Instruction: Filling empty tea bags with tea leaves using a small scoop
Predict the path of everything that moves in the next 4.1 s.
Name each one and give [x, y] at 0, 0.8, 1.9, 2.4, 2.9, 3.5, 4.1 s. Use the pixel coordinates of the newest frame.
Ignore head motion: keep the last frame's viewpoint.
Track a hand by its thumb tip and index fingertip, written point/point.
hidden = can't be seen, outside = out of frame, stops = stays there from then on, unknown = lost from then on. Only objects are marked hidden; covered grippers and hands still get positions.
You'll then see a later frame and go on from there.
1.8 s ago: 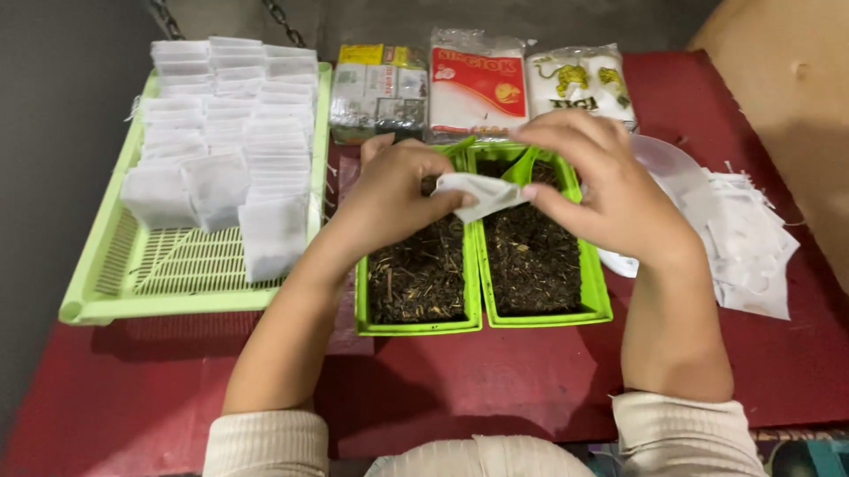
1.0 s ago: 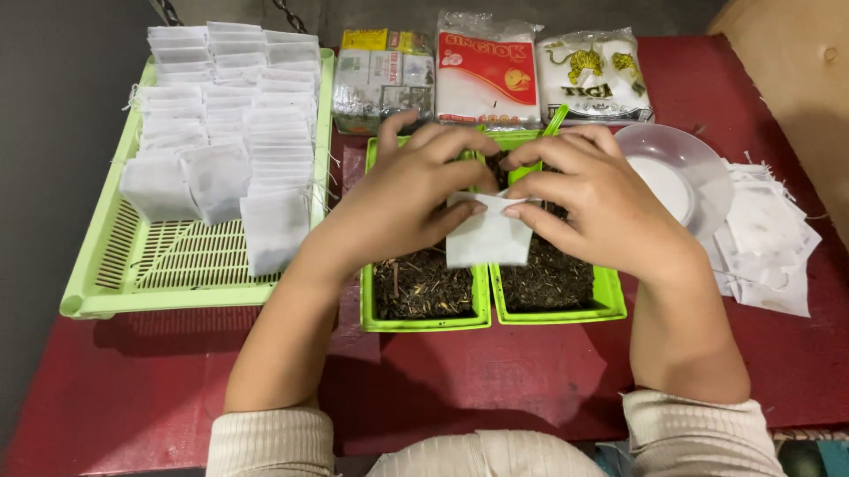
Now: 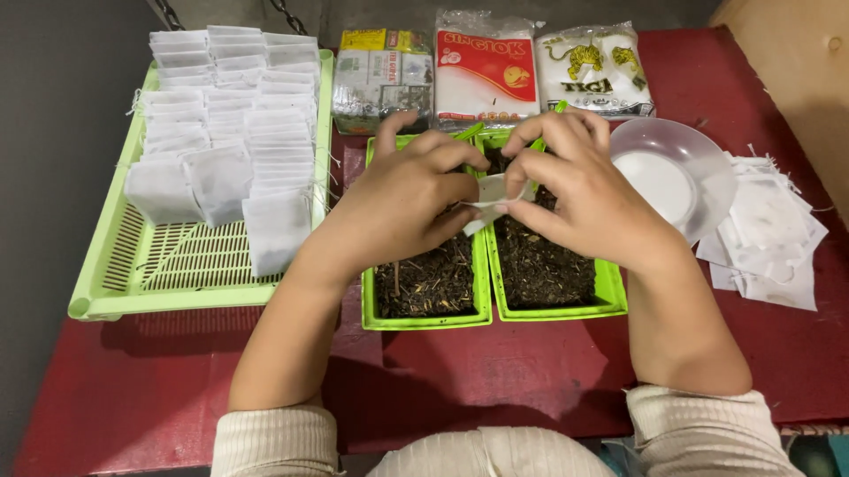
white drawstring tea bag: [491, 201] [490, 233] [486, 222] [490, 220] [498, 220] [494, 207] [496, 207]
right hand: [504, 204]/[517, 196] [499, 236]/[520, 223] [520, 203]/[515, 204] [506, 214]/[510, 209] [518, 218]/[530, 218] [505, 211]/[495, 199] [492, 221]/[508, 204]

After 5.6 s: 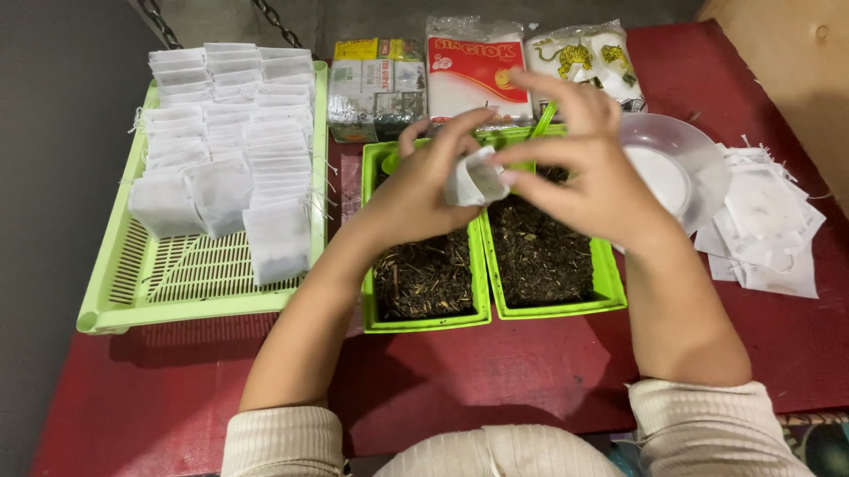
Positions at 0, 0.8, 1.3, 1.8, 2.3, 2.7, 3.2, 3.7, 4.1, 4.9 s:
white drawstring tea bag: [476, 179] [468, 166] [469, 168] [474, 173] [442, 160] [447, 165] [461, 169] [468, 176] stops
green plastic scoop: [540, 127] [533, 162] [538, 170] [542, 173] [527, 163] [525, 172] [536, 186] [542, 176] [550, 162] [559, 143]
left hand: [482, 211]/[492, 115] [481, 196]/[480, 113] [482, 200]/[484, 114] [486, 204]/[488, 119] [459, 187]/[449, 99] [463, 193]/[457, 106] [474, 200]/[474, 108] [483, 208]/[484, 123] [485, 198]/[478, 116] [486, 202]/[481, 125]
right hand: [506, 178]/[489, 167] [564, 149]/[551, 135] [544, 165]/[538, 158] [552, 164]/[547, 159] [544, 145]/[542, 145] [540, 158]/[537, 156] [550, 157]/[546, 161] [564, 146]/[554, 148] [572, 138]/[563, 131] [594, 114]/[590, 110]

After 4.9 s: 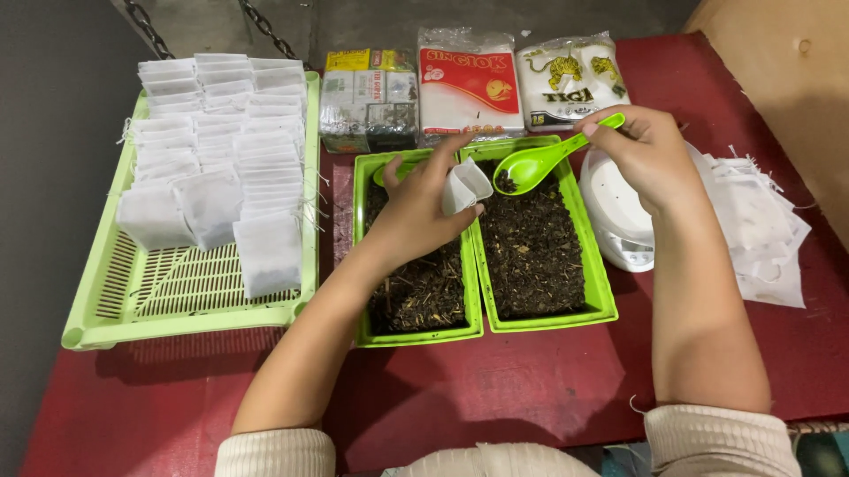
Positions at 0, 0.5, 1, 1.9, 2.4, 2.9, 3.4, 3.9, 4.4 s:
white drawstring tea bag: [466, 187] [463, 197] [456, 187] [438, 166] [443, 171] [448, 174] [459, 183] [450, 191] [433, 163]
green plastic scoop: [550, 156] [534, 160] [492, 198] [543, 138] [525, 184] [542, 178] [545, 154] [489, 169] [532, 182]
left hand: [478, 215]/[473, 140] [478, 225]/[473, 150] [478, 214]/[475, 137] [456, 190]/[443, 126] [460, 195]/[446, 124] [462, 202]/[453, 132] [473, 214]/[466, 142] [479, 219]/[463, 136] [455, 187]/[435, 118]
right hand: [585, 127]/[581, 123] [572, 129]/[567, 128] [485, 210]/[500, 189] [573, 128]/[584, 124] [541, 171]/[547, 165] [569, 160]/[577, 157] [584, 131]/[589, 132] [498, 202]/[520, 182] [545, 164]/[559, 157]

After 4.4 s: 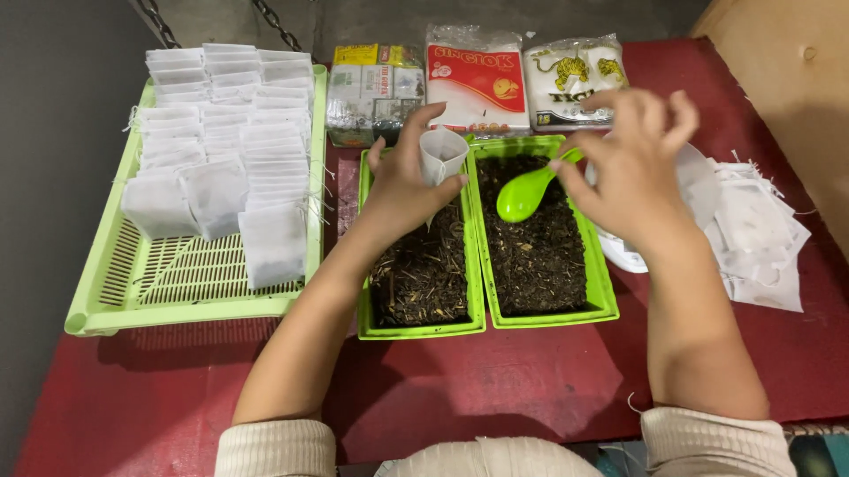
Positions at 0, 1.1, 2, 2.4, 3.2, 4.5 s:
white drawstring tea bag: [442, 159] [454, 168] [466, 192] [437, 181] [433, 172] [454, 176]
green plastic scoop: [540, 180] [555, 178] [516, 162] [571, 126] [535, 191] [558, 149]
left hand: [463, 183]/[446, 114] [469, 199]/[459, 127] [485, 220]/[482, 141] [452, 179]/[447, 114] [458, 182]/[445, 117] [473, 197]/[468, 136]
right hand: [554, 163]/[567, 156] [589, 149]/[594, 150] [533, 180]/[547, 168] [633, 146]/[631, 144] [554, 169]/[561, 163] [601, 123]/[605, 123]

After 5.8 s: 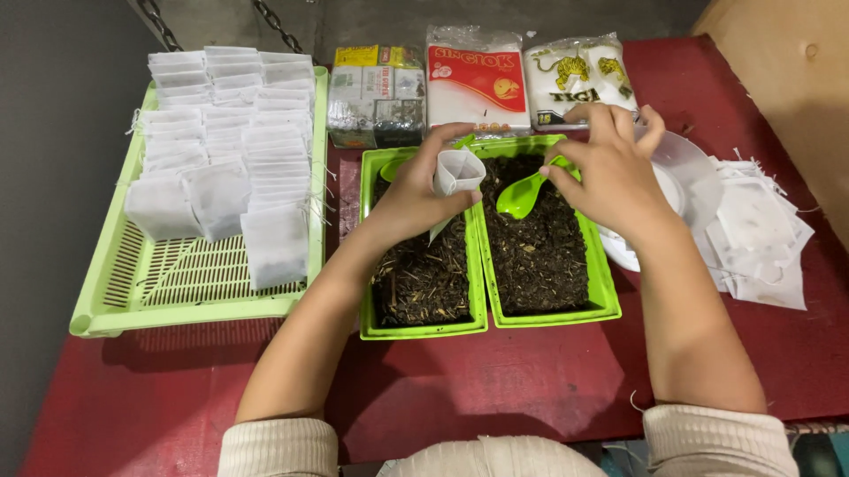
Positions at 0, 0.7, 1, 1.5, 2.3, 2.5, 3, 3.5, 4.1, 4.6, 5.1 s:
white drawstring tea bag: [458, 176] [459, 178] [466, 182] [465, 184] [468, 211] [480, 174] [481, 167] [485, 170] [442, 127] [447, 130] [467, 149]
green plastic scoop: [533, 183] [559, 163] [567, 142] [550, 137] [527, 160] stops
left hand: [480, 201]/[474, 131] [477, 200]/[475, 135] [480, 210]/[483, 138] [483, 206]/[470, 137] [484, 190]/[505, 139] [494, 208]/[493, 142] [484, 216]/[476, 174] [490, 209]/[484, 170] [469, 177]/[443, 151] [468, 178]/[444, 147] [479, 188]/[462, 153]
right hand: [551, 171]/[554, 163] [586, 138]/[606, 147] [611, 119]/[615, 117] [588, 165]/[595, 151] [482, 227]/[476, 199] [496, 206]/[505, 190] [485, 215]/[481, 197] [482, 210]/[475, 191] [531, 165]/[535, 145] [521, 170]/[524, 152] [510, 175]/[513, 156]

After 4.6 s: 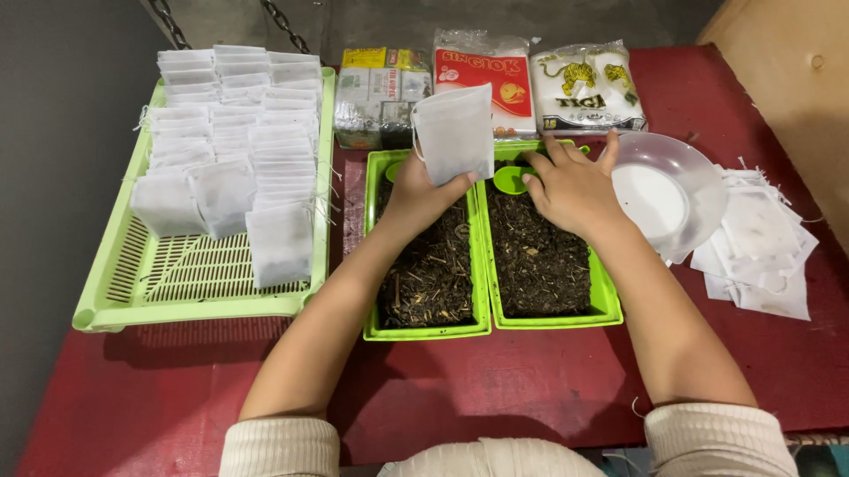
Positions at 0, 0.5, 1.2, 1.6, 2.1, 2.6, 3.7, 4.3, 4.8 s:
white drawstring tea bag: [455, 134] [475, 153] [472, 182] [475, 182] [490, 175] [484, 192] [485, 180] [482, 179] [480, 173]
left hand: [476, 182]/[452, 150] [486, 192]/[470, 157] [469, 227]/[466, 180] [475, 223]/[471, 184] [475, 223]/[466, 179] [473, 218]/[474, 183] [471, 218]/[473, 187] [468, 216]/[470, 182] [472, 212]/[468, 197]
right hand: [527, 175]/[530, 158] [517, 180]/[520, 161] [482, 228]/[471, 206] [482, 227]/[474, 215] [490, 225]/[476, 204] [484, 226]/[471, 196] [484, 223]/[470, 204] [480, 225]/[471, 207] [484, 223]/[476, 207]

